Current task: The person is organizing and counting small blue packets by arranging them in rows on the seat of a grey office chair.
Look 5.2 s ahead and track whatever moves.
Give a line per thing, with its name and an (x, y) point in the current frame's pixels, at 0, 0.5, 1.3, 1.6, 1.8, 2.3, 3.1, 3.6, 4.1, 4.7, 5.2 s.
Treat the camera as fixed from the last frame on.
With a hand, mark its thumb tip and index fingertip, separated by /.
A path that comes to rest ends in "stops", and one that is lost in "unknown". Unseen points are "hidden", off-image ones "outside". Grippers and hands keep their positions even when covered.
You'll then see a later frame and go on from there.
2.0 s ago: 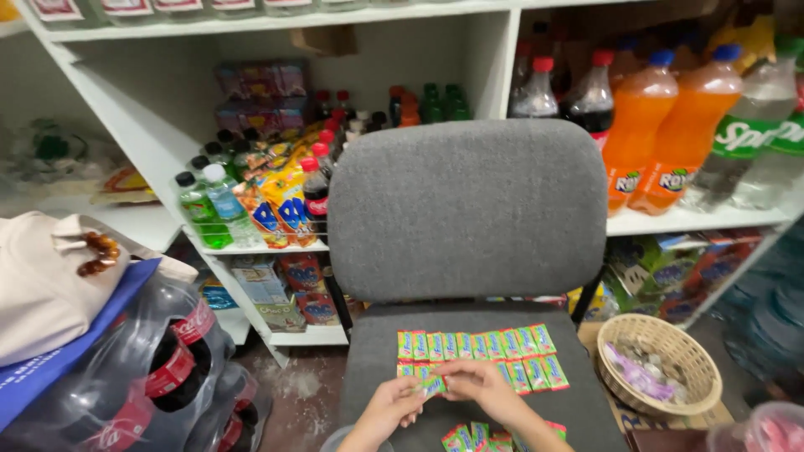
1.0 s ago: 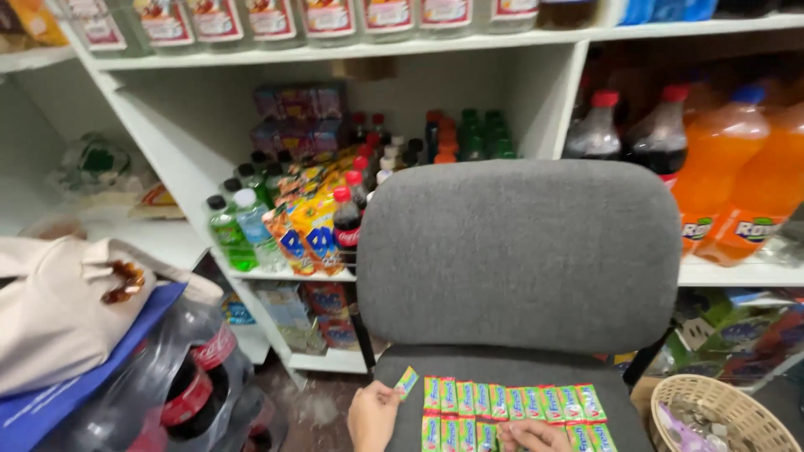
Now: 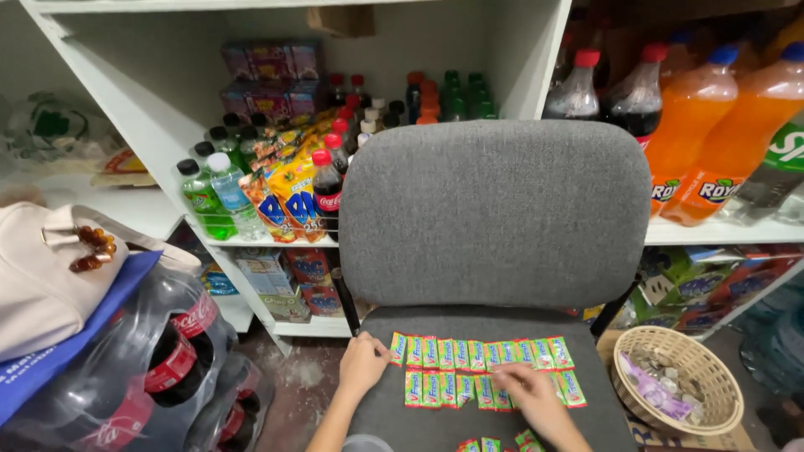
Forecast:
green and blue V-Fresh packet: hidden outside (465, 436) (453, 385) (432, 389) (402, 365) (396, 378) (395, 379) (386, 372) (392, 376) (402, 380)
left hand: (390, 351)/(387, 359) (392, 348)/(389, 357) (394, 345)/(389, 338) (420, 354)/(414, 388) (427, 368)/(433, 378) (390, 368)/(390, 372) (398, 383)/(392, 389) (398, 393)/(390, 393) (383, 383)/(381, 384) (384, 380)/(386, 398) (404, 356)/(393, 373)
right hand: (501, 373)/(490, 372) outside/(466, 443) (457, 432)/(472, 421) (457, 391)/(458, 389) (447, 405)/(447, 404) (417, 380)/(420, 351) (396, 362)/(388, 360) (394, 362)/(386, 361) (392, 364)/(388, 365) (396, 360)/(395, 362) (469, 349)/(467, 354)

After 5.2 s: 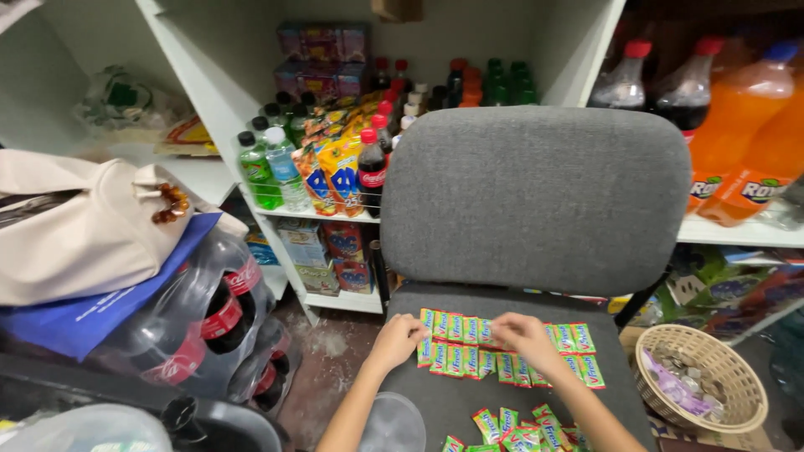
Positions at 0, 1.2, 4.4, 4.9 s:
left hand: (428, 329)/(417, 344) (430, 370)/(422, 346) unknown
right hand: (491, 328)/(488, 333) (441, 347)/(449, 350) unknown

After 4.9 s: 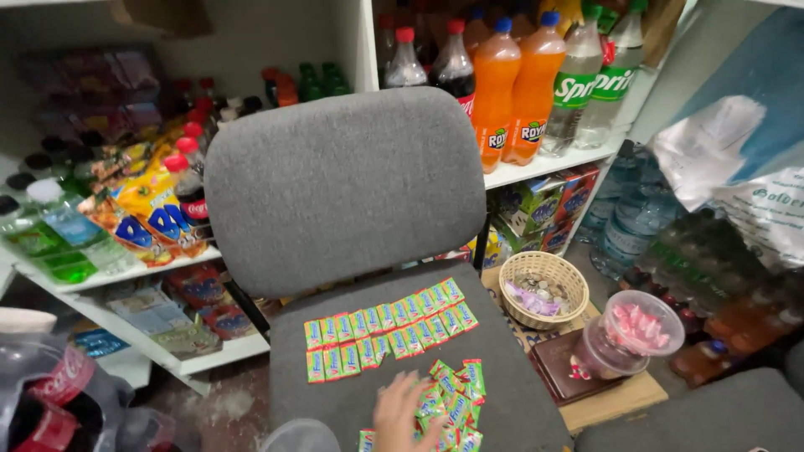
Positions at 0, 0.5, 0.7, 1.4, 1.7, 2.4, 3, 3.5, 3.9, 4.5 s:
green and blue V-Fresh packet: hidden hidden hidden (436, 385) (380, 375) (318, 407) stops
green and blue V-Fresh packet: hidden hidden hidden hidden hidden outside outside (368, 410) (355, 393) (352, 395)
pile of green and blue packets: (450, 408) (449, 406) (446, 413) (446, 422) (429, 417) stops
left hand: (443, 413)/(429, 380) (437, 401)/(446, 372) (436, 402)/(440, 378) (439, 392)/(430, 386) (378, 382)/(369, 365) (329, 439)/(286, 414) outside (339, 439)/(321, 410) (343, 408)/(339, 390) (349, 374)/(346, 358)

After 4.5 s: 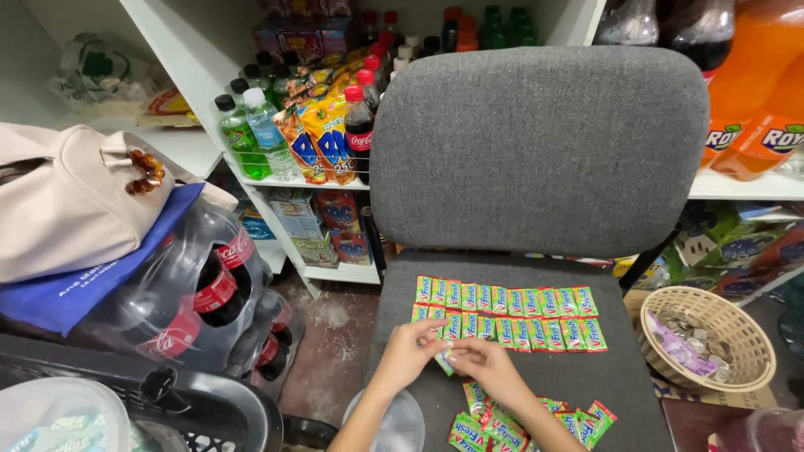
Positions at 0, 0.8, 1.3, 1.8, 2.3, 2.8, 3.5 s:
green and blue V-Fresh packet: (475, 397) (475, 397) (475, 397) (475, 397) (445, 359) (459, 353) (452, 360)
left hand: (449, 341)/(450, 324) (418, 378)/(412, 354) (420, 377)/(406, 353) (438, 382)/(438, 355) (434, 348)/(438, 336) (451, 339)/(451, 339) (443, 361)/(446, 342)
right hand: (450, 356)/(444, 347) (426, 342)/(427, 337) (434, 365)/(448, 361) (467, 409)/(478, 385) (462, 372)/(466, 374) (466, 360)/(468, 352) (533, 353)/(540, 347)

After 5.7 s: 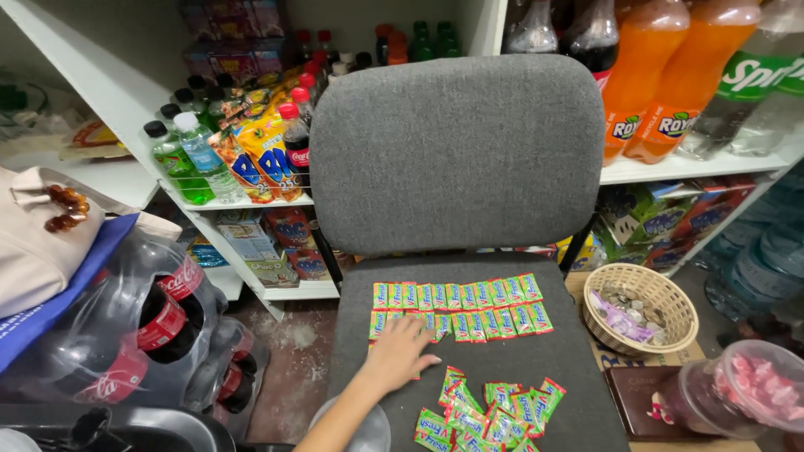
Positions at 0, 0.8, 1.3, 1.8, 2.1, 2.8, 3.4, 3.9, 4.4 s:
green and blue V-Fresh packet: (452, 384) (452, 384) (451, 385) (451, 385) (460, 397) (430, 368) stops
green and blue V-Fresh packet: hidden hidden hidden hidden hidden hidden hidden (439, 407) (468, 403)
pile of green and blue packets: (492, 413) (492, 413) (492, 413) (492, 413) (492, 413) (492, 428) (486, 437) stops
empty clear plastic tub: hidden hidden hidden (334, 440) outside (315, 444) stops
left hand: (438, 359)/(434, 329) (443, 377)/(440, 345) (318, 434)/(331, 408) outside outside/(388, 441) (437, 429)/(440, 427) (455, 445)/(449, 425) (444, 416)/(440, 408) (435, 403)/(444, 396)

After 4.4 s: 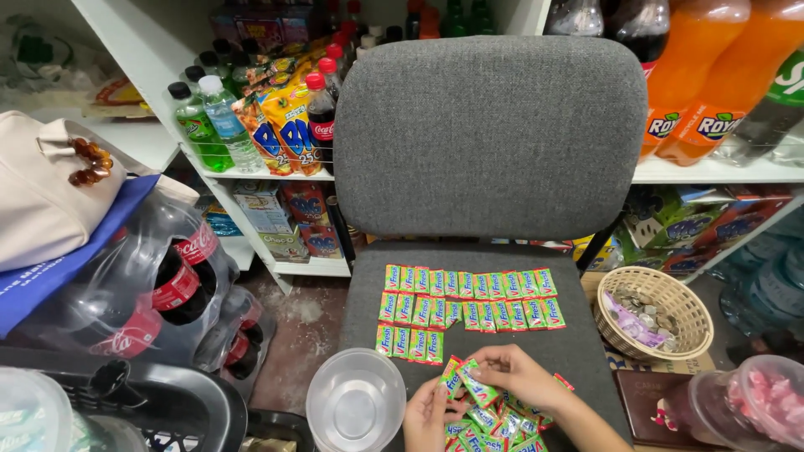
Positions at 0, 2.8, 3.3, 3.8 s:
green and blue V-Fresh packet: (477, 383) (455, 346) stops
right hand: (470, 371)/(468, 374) (453, 349)/(450, 320) (420, 325)/(423, 296) (484, 342)/(486, 362)

